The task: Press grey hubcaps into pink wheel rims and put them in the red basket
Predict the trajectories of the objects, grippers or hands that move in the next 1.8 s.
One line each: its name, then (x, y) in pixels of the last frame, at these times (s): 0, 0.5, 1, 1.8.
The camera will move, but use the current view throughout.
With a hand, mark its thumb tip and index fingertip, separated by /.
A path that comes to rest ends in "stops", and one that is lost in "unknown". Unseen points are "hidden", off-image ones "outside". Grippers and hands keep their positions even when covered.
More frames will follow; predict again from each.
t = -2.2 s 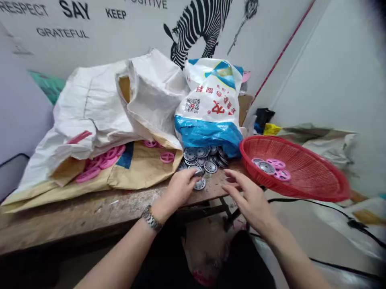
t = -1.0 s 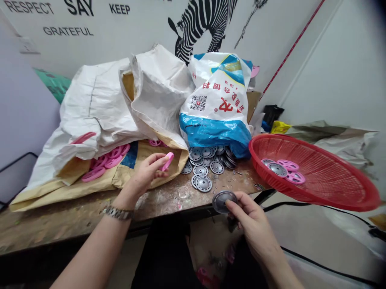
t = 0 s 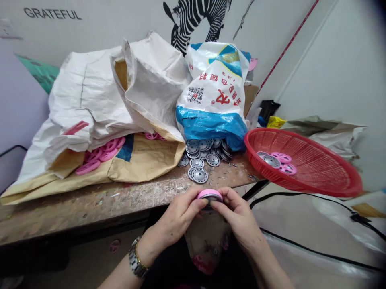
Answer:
grey hubcap: (209, 201) (210, 208) (208, 202) (289, 161)
pink wheel rim: (209, 196) (210, 202) (208, 201) (289, 162)
left hand: (207, 198)/(213, 200) (210, 200)/(208, 211) (208, 206)/(212, 198) (205, 184)/(202, 168)
right hand: (210, 202)/(213, 201) (209, 206)/(211, 208) (214, 197)/(211, 200) (300, 154)/(297, 153)

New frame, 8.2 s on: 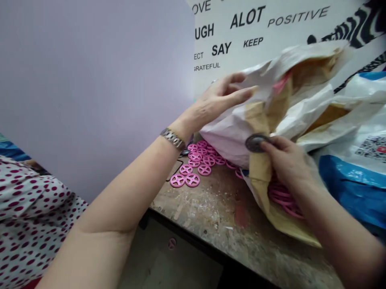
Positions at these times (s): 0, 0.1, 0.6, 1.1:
grey hubcap: (257, 143) (264, 137) (270, 126) (272, 122)
white and brown paper sack: (271, 120) (272, 115) (273, 109) (272, 107)
left hand: (245, 92)/(247, 82) (209, 118)/(210, 117) (198, 187)/(191, 169) (226, 166)/(222, 161)
right hand: (255, 146)/(257, 146) (268, 137)/(271, 138) (273, 125)/(277, 127) (273, 122)/(278, 124)

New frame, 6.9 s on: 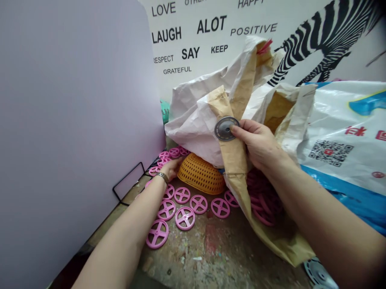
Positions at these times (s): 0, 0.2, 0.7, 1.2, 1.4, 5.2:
grey hubcap: (227, 128) (227, 129) (224, 133) (220, 150) (219, 156) (239, 232)
white and brown paper sack: (226, 112) (227, 113) (225, 117) (224, 130) (224, 132) (224, 142)
yellow perforated basket: (201, 173) (203, 175) (197, 180) (154, 170) (137, 156) (146, 151)
left hand: (187, 154)/(190, 155) (185, 160)/(189, 161) (174, 170)/(178, 164) (128, 164)/(134, 158) (115, 144)/(119, 142) (215, 202)/(213, 186)
right hand: (228, 129)/(232, 131) (227, 128)/(232, 130) (225, 133)/(230, 136) (220, 150)/(224, 153) (220, 156)/(223, 159) (242, 232)/(239, 233)

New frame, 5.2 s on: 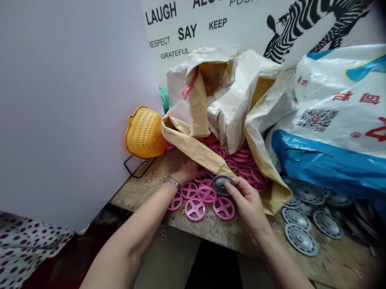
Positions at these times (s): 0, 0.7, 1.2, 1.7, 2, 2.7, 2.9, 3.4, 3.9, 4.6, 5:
grey hubcap: (223, 185) (258, 231) (270, 244) (283, 245) (289, 249) (306, 280) (309, 275) (298, 281) outside (310, 288) hidden
pink wheel rim: hidden hidden (221, 195) (264, 246) (271, 252) (287, 276) (290, 273) (296, 276) (305, 288) (309, 287) hidden
left hand: (210, 172)/(208, 160) (216, 201)/(211, 184) (223, 190)/(218, 191) (279, 243)/(271, 245) (287, 253)/(278, 252) (285, 279)/(308, 283) outside/(300, 258) outside outside outside/(329, 286) (293, 270)/(296, 260)
right hand: (224, 183)/(224, 187) (269, 232)/(263, 235) (285, 249)/(272, 244) (300, 251)/(290, 251) (308, 256)/(298, 256) (330, 287)/(307, 272) (333, 282)/(319, 280) outside/(313, 272) outside outside unknown

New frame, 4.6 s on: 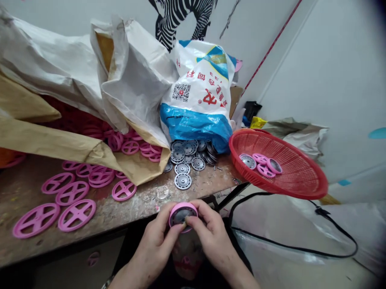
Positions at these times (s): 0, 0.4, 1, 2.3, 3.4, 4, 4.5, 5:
grey hubcap: (183, 217) (280, 160) (258, 175) hidden hidden hidden hidden hidden
pink wheel rim: (183, 216) (280, 159) (258, 176) hidden hidden hidden hidden hidden
grey hubcap: (183, 181) (183, 181) (182, 183) (169, 213) (168, 223) (168, 220) (214, 188) (254, 160)
pink wheel rim: (124, 189) (124, 189) (125, 192) (156, 219) (167, 218) (169, 220) (214, 189) (254, 161)
pink wheel rim: (77, 214) (77, 214) (77, 214) (77, 214) (77, 214) (77, 214) (77, 214) (88, 214)
left hand: (183, 223)/(185, 208) (159, 215)/(164, 205) (130, 194)/(121, 186) (162, 230)/(158, 199) (164, 223)/(170, 224) (171, 229)/(174, 214) (145, 219)/(138, 193) (99, 218)/(92, 212)
right hand: (187, 218)/(181, 217) (281, 160)/(279, 151) (182, 189)/(186, 178) (173, 208)/(173, 213) (167, 228)/(168, 227) (170, 216)/(171, 220) unknown

